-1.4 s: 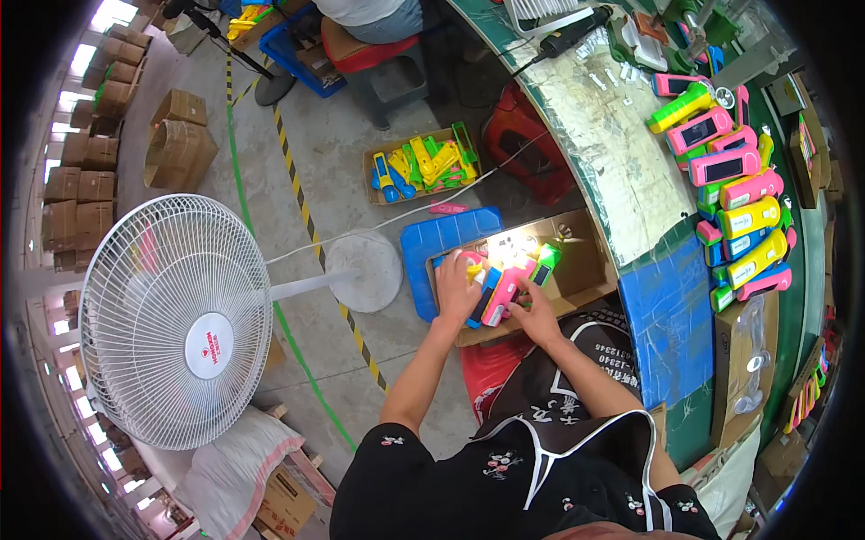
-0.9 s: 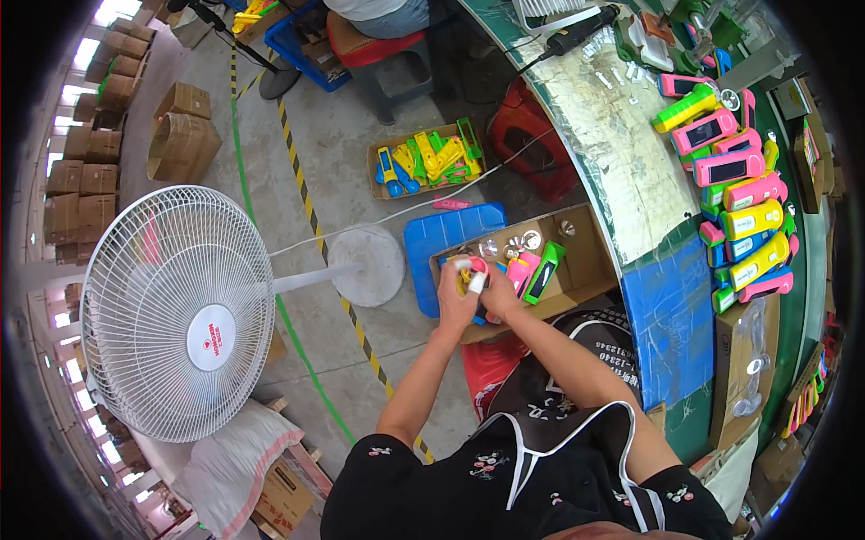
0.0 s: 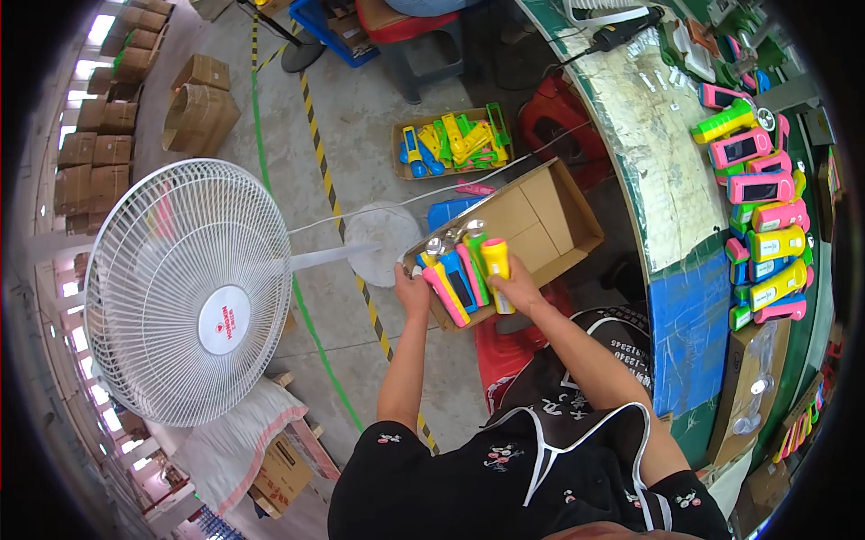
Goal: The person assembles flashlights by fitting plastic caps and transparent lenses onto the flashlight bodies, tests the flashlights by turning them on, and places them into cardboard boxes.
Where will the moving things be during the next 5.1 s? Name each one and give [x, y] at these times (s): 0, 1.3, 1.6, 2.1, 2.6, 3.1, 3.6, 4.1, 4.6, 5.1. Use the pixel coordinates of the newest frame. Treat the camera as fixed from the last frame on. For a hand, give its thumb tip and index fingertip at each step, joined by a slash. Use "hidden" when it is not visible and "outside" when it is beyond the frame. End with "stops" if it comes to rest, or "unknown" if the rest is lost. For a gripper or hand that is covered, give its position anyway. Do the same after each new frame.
open cardboard box: [507, 243] [549, 285] [549, 285] [549, 285] [549, 285] [549, 285] [549, 285] [549, 285] [549, 285] [519, 245]
yellow flashlight: [499, 274] [707, 428] [716, 461] [730, 432] [805, 353] [794, 297] hidden [635, 241] [488, 229] [461, 264]
bunch of green and pink flashlights: hidden [802, 265] [802, 265] [802, 265] [790, 262] [780, 253] [828, 276] [611, 285] [482, 265] [517, 243]
left hand: [413, 271]/[404, 261] [581, 277]/[589, 257] [690, 344]/[702, 338] [712, 418]/[728, 388] [796, 227]/[798, 188] [788, 249]/[783, 238] unknown
right hand: [490, 281]/[496, 261] [725, 428]/[714, 405] [727, 460]/[729, 434] [737, 431]/[742, 406] [805, 337]/[805, 333] [797, 291]/[791, 283] unknown

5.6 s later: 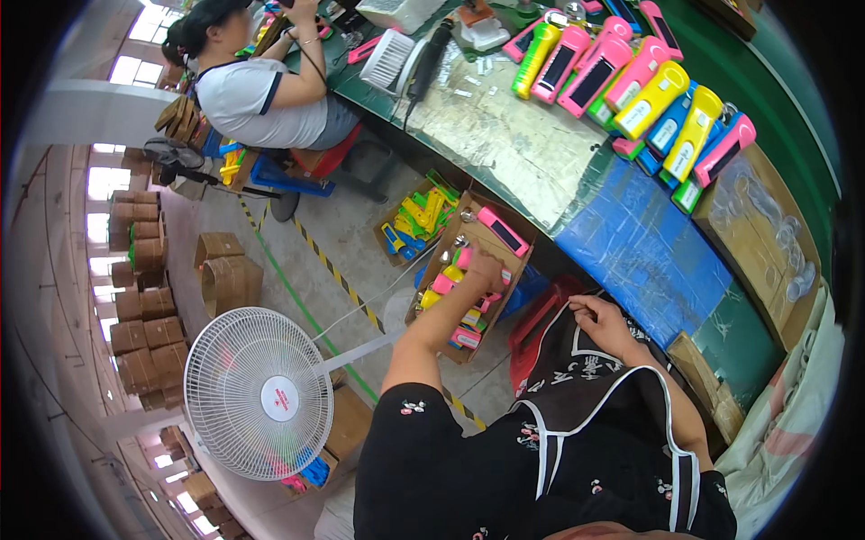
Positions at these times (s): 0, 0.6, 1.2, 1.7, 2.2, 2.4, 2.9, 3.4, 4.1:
pink and green flashlight: [661, 28] [661, 28] [661, 28] [661, 28] [633, 54] [607, 34] outside [680, 73] [693, 246]
left hand: [501, 281]/[497, 265] [509, 254]/[511, 237] [497, 245]/[500, 225] [471, 63]/[480, 36] [660, 55]/[637, 26] [632, 33]/outside outside [758, 84]/[745, 51] [723, 251]/[728, 209]
right hand: [580, 316]/[573, 300] [582, 313]/[575, 297] [581, 318]/[572, 301] [678, 305]/[676, 290] [742, 348]/[751, 333] [774, 399]/[780, 395] [773, 442]/[770, 455] [761, 422]/[757, 432] [778, 385]/[776, 391]

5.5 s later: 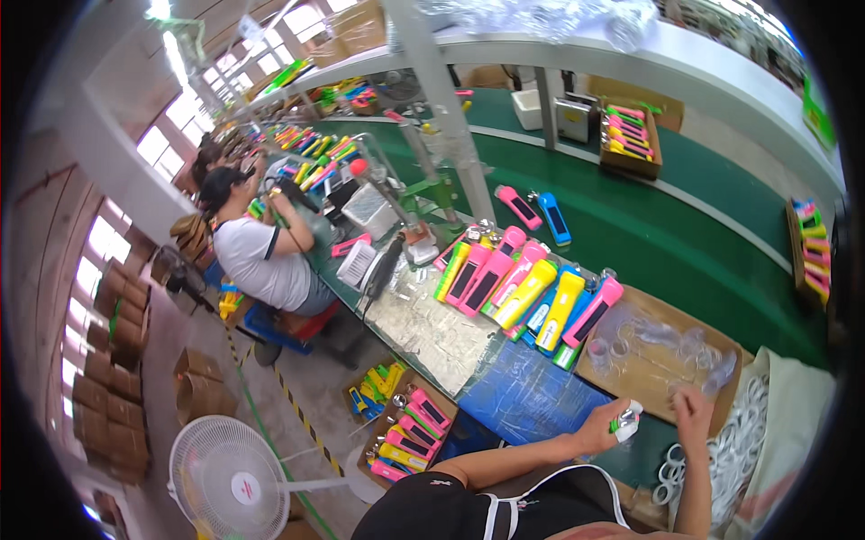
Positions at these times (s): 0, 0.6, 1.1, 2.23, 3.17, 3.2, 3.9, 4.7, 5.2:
pink and green flashlight: [623, 423] [628, 424] [611, 422] [624, 430] [584, 474] [585, 474] [588, 481] [578, 489] [577, 489]
white plastic ring cap: hidden hidden [676, 440] [665, 446] [606, 451] [606, 450] [596, 463] [598, 473] [597, 475]
clear round lens: hidden [675, 374] [688, 369] [627, 419] hidden hidden hidden hidden hidden
left hand: [632, 427]/[636, 408] [635, 428]/[641, 411] [620, 426]/[620, 403] [624, 439]/[628, 420] [594, 449]/[602, 452] [594, 449]/[602, 452] [591, 485]/[599, 464] [584, 489]/[594, 471] [584, 493]/[592, 474]
right hand: [668, 411]/[673, 395] [670, 388]/[677, 373] [686, 366]/[686, 364] [653, 462]/[661, 463] [606, 467]/[608, 456] [605, 467]/[607, 456] [603, 466]/[607, 469] [607, 479]/[608, 480] [606, 481]/[607, 482]

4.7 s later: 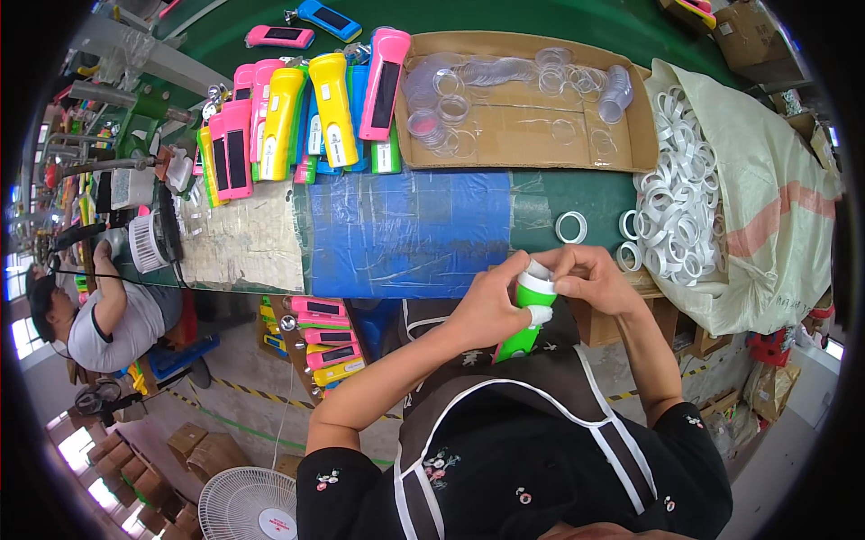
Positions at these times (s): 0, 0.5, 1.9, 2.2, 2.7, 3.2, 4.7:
pink and green flashlight: [526, 315] [526, 314] [540, 265] [565, 237] [567, 178] [613, 23] [696, 65]
blue and yellow flashlight: [328, 19] [328, 19] [328, 19] [328, 19] [328, 19] [358, 17] [497, 229]
white plastic ring cap: [538, 279] [538, 282] [546, 262] [586, 194] [587, 132] [602, 5] [694, 57]
clear round lens: hidden hidden [541, 260] [588, 187] [587, 126] hidden hidden
left hand: [534, 309]/[531, 279] [537, 312]/[530, 284] [557, 261]/[541, 237] [562, 301]/[563, 267] [557, 235]/[549, 197] [354, 4]/outside [524, 241]/[507, 197]
right hand: [557, 287]/[558, 286] [556, 288]/[557, 287] [531, 289]/[559, 230] [610, 202]/[573, 171] [554, 198]/[545, 145] [605, 27]/[612, 17] [541, 244]/[532, 231]

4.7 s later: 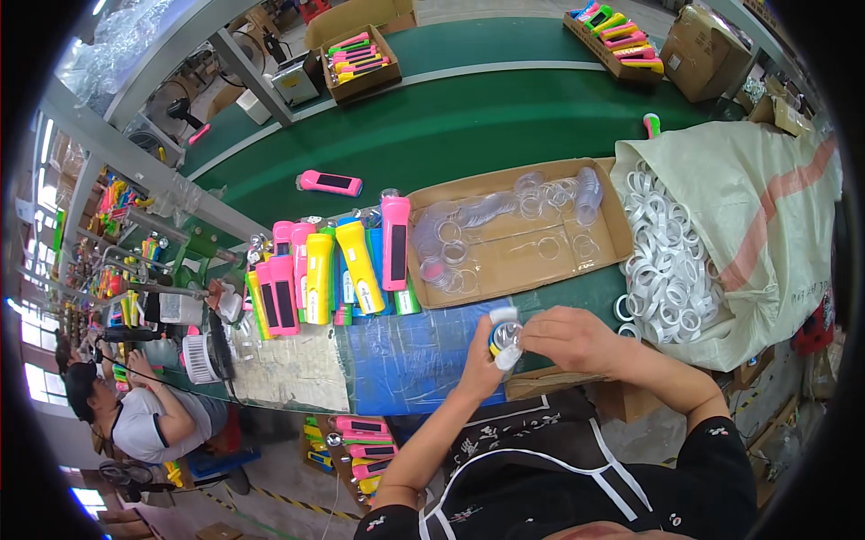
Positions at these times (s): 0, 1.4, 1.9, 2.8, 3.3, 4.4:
blue and yellow flashlight: [501, 343] [511, 369] [525, 408] [534, 409] [531, 403] [548, 338]
white plastic ring cap: hidden [568, 332] [536, 367] [546, 374] [543, 362] [565, 301]
clear round lens: [547, 247] [504, 340] hidden hidden hidden [567, 297]
left hand: [525, 348]/[506, 315] [511, 347]/[515, 336] [516, 365]/[532, 364] [548, 400]/[541, 374] [549, 389]/[535, 366] [559, 384]/[555, 352]
right hand: [536, 349]/[526, 340] [561, 342]/[560, 305] [544, 382]/[534, 372] [554, 379]/[560, 378] [538, 377]/[546, 358] [573, 311]/[547, 294]

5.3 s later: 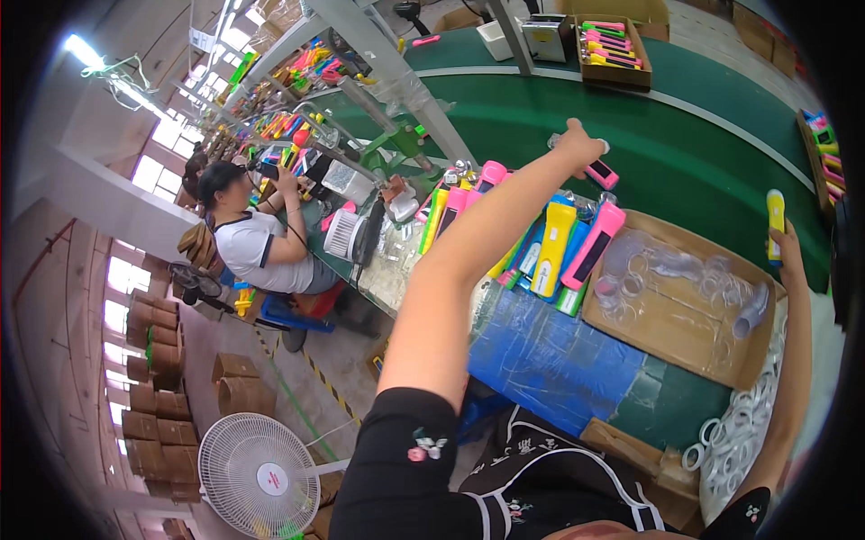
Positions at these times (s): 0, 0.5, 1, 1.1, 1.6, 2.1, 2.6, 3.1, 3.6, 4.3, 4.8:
blue and yellow flashlight: [776, 227] [819, 264] stops
pink and blue flashlight: [592, 165] [601, 136] [700, 293] [665, 353] [624, 393] [646, 409] [633, 400] [628, 417] [615, 424] [598, 458] [596, 459]
white plastic ring cap: [774, 197] [797, 220] [822, 252] stops
white plastic ring cap: [693, 458] [693, 458] [693, 458] [693, 458] [693, 458] [693, 458] [699, 455] [703, 453] [707, 451] [633, 430] [614, 437]
clear round lens: hidden hidden hidden hidden [727, 362] [727, 348] [675, 383] [646, 415] [632, 398] hidden hidden
left hand: [601, 151]/[571, 127] [614, 132]/[586, 107] [714, 328]/[720, 247] [672, 386]/[688, 313] [632, 414]/[647, 371] [656, 417]/[661, 397] [646, 409]/[650, 381] [642, 424]/[648, 401] [639, 402]/[645, 392] [623, 425]/[632, 426] [605, 469]/[620, 437]
right hand: [769, 229]/[773, 217] [786, 218]/[790, 192] [761, 249]/[745, 220] [725, 326]/[729, 295] [632, 424]/[626, 401] [727, 362]/[738, 346] [680, 389]/[680, 369] [660, 423]/[669, 414] [694, 457]/[703, 456] [634, 442]/[634, 431] [617, 448]/[626, 446]

